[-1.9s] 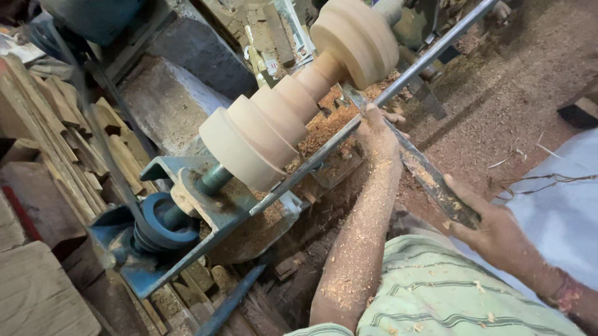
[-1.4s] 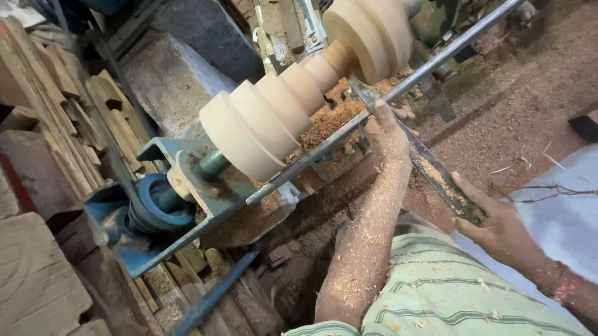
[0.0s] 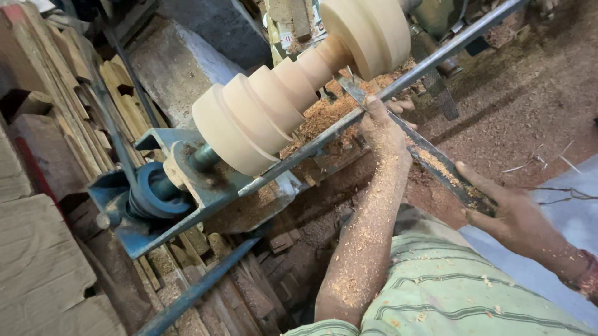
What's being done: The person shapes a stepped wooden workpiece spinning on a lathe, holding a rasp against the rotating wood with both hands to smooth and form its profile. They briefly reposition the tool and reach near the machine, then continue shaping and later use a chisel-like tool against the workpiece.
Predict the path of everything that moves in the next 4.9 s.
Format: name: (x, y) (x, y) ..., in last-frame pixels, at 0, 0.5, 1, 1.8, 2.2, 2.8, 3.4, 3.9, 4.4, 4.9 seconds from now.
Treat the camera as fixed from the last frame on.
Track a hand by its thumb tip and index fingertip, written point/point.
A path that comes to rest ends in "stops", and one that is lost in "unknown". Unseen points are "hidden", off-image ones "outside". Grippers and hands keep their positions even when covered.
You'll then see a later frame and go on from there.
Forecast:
long dark flat metal rasp: (420, 149) (416, 154) (414, 158) (405, 161) (400, 161) (413, 158) (413, 150) (415, 150) (414, 150) (412, 156)
right hand: (463, 217)/(460, 162) (452, 229)/(457, 180) (438, 231)/(451, 181) (418, 236)/(438, 188) (406, 235)/(429, 189) (441, 228)/(447, 177) (452, 219)/(450, 163) (458, 217)/(456, 165) (445, 220)/(451, 168) (440, 228)/(445, 177)

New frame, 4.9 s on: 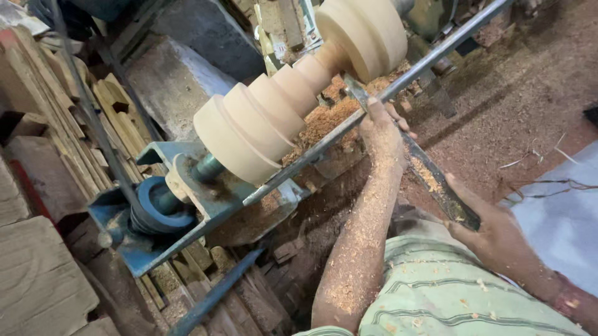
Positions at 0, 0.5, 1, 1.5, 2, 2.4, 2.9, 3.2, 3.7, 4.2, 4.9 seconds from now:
long dark flat metal rasp: (415, 156) (411, 157) (409, 161) (413, 156) (420, 151) (423, 146) (422, 141) (419, 143) (418, 151) (414, 156) (413, 157)
right hand: (448, 226)/(450, 175) (437, 229)/(447, 178) (430, 234)/(443, 184) (438, 229)/(453, 178) (457, 224)/(459, 167) (468, 215)/(466, 159) (478, 205)/(468, 156) (470, 208)/(463, 158) (460, 222)/(459, 169) (448, 229)/(452, 174) (437, 232)/(450, 182)

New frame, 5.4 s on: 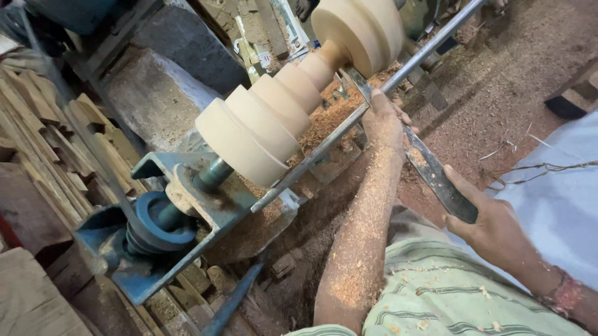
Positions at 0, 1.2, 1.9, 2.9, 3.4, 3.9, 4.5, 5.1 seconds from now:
long dark flat metal rasp: (414, 149) (413, 147) (424, 137) (418, 143) (411, 149) (404, 147) (412, 142) (413, 139)
left hand: (374, 91)/(399, 107) (372, 93)/(397, 110) (369, 94)/(397, 106) (367, 95)/(395, 106) (367, 94)/(391, 106) (363, 97)/(388, 111) (362, 98)/(386, 107) (358, 99)/(382, 106)
right hand: (445, 221)/(450, 169) (448, 220)/(451, 166) (475, 201)/(465, 145) (461, 208)/(454, 154) (446, 215)/(446, 165) (439, 213)/(437, 160) (462, 206)/(454, 158) (469, 197)/(455, 148)

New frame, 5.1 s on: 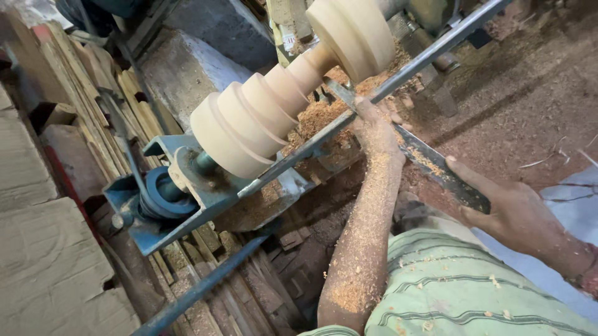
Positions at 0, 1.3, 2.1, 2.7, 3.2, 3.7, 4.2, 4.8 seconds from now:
long dark flat metal rasp: (409, 146) (415, 144) (412, 150) (424, 157) (455, 197) (395, 108) (382, 102) (385, 103)
left hand: (357, 98)/(382, 107) (365, 94)/(391, 100) (371, 91)/(391, 97) (392, 112)/(413, 131) (378, 208)/(381, 214) (347, 217)/(351, 225) (345, 215)/(338, 214) (342, 218)/(339, 220)
right hand: (458, 214)/(455, 160) (456, 216)/(457, 163) (439, 228)/(446, 174) (450, 248)/(461, 194) (478, 276)/(493, 243) (398, 137)/(408, 121) (368, 99)/(373, 89) (427, 60)/(431, 39)

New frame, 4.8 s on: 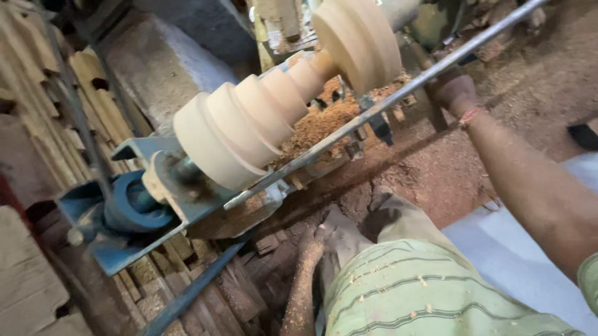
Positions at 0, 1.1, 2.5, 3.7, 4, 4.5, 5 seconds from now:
wide flat chisel with wooden handle: (439, 78) (457, 182) (376, 138) (373, 136) (378, 145) (376, 138) (375, 138)
left hand: (323, 225)/(319, 226) (377, 194)/(372, 199) (388, 127)/(393, 121) (386, 121)/(390, 122) (394, 134)/(391, 139) (390, 133)/(389, 124) (391, 131)/(389, 127)
right hand: (416, 74)/(421, 54) (463, 233)/(476, 200) (392, 198)/(400, 148) (388, 195)/(396, 145) (393, 198)/(402, 153) (386, 195)/(397, 145) (390, 194)/(398, 147)

